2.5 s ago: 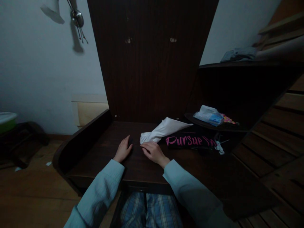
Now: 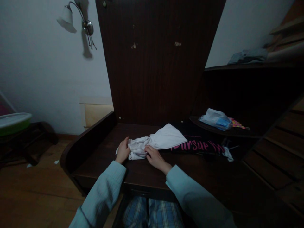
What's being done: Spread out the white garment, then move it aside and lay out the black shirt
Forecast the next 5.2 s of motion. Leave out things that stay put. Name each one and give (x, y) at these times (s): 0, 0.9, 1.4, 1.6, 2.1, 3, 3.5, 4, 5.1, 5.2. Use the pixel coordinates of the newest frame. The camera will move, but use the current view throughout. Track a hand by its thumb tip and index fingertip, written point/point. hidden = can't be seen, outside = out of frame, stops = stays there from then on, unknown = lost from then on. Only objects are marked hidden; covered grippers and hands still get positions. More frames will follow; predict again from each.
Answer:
white garment: (153, 141) (139, 152) (138, 146) (139, 145) (143, 145) (144, 164) (143, 168) (142, 160) (143, 152) (144, 154)
left hand: (130, 145)/(130, 138) (118, 145)/(119, 146) (117, 144)/(117, 147) (118, 142)/(121, 141) (125, 142)/(125, 144) (121, 142)/(122, 144) (131, 151)/(133, 144) (119, 133)/(117, 127) (108, 157)/(109, 151) (113, 166)/(116, 153)
right hand: (148, 155)/(143, 153) (148, 151)/(147, 154) (158, 125)/(161, 120) (146, 144)/(144, 138) (155, 146)/(154, 150) (166, 168)/(171, 172) (153, 153)/(154, 147) (154, 132)/(158, 122) (184, 139)/(182, 142) (184, 140)/(182, 141)

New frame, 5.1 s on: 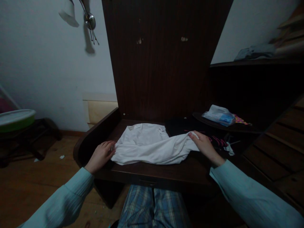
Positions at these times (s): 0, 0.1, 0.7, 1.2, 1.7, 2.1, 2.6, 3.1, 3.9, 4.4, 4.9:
white garment: (150, 146) (150, 148) (149, 146) (148, 147) (169, 146) (187, 147) (131, 137) (126, 128) (120, 120) (117, 120) (117, 120)
black shirt with pink lettering: (197, 130) (197, 130) (197, 130) (197, 130) (197, 130) (197, 130) (197, 130) (197, 130) (196, 133) (194, 133) (163, 131)
left hand: (117, 151)/(117, 145) (122, 159)/(124, 147) (120, 158)/(125, 156) (149, 157)/(150, 160) (142, 165)/(143, 143) (141, 140)/(141, 139) unknown
right hand: (189, 134)/(187, 137) (189, 134)/(187, 135) (170, 163)/(168, 164) (156, 165)/(152, 159) (199, 139)/(195, 141) (222, 127)/(221, 128) (194, 131)/(190, 133) unknown

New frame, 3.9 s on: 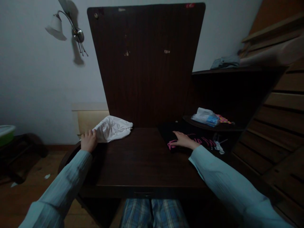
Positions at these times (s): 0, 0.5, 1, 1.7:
black shirt with pink lettering: (185, 136) (184, 136) (149, 138) (151, 153)
left hand: (97, 137)/(97, 131) (129, 150)/(131, 145) (132, 152)/(135, 144) (129, 144)/(130, 142)
right hand: (170, 143)/(171, 133) (182, 132)/(183, 134) (149, 134)/(149, 137) (153, 148)/(154, 148)

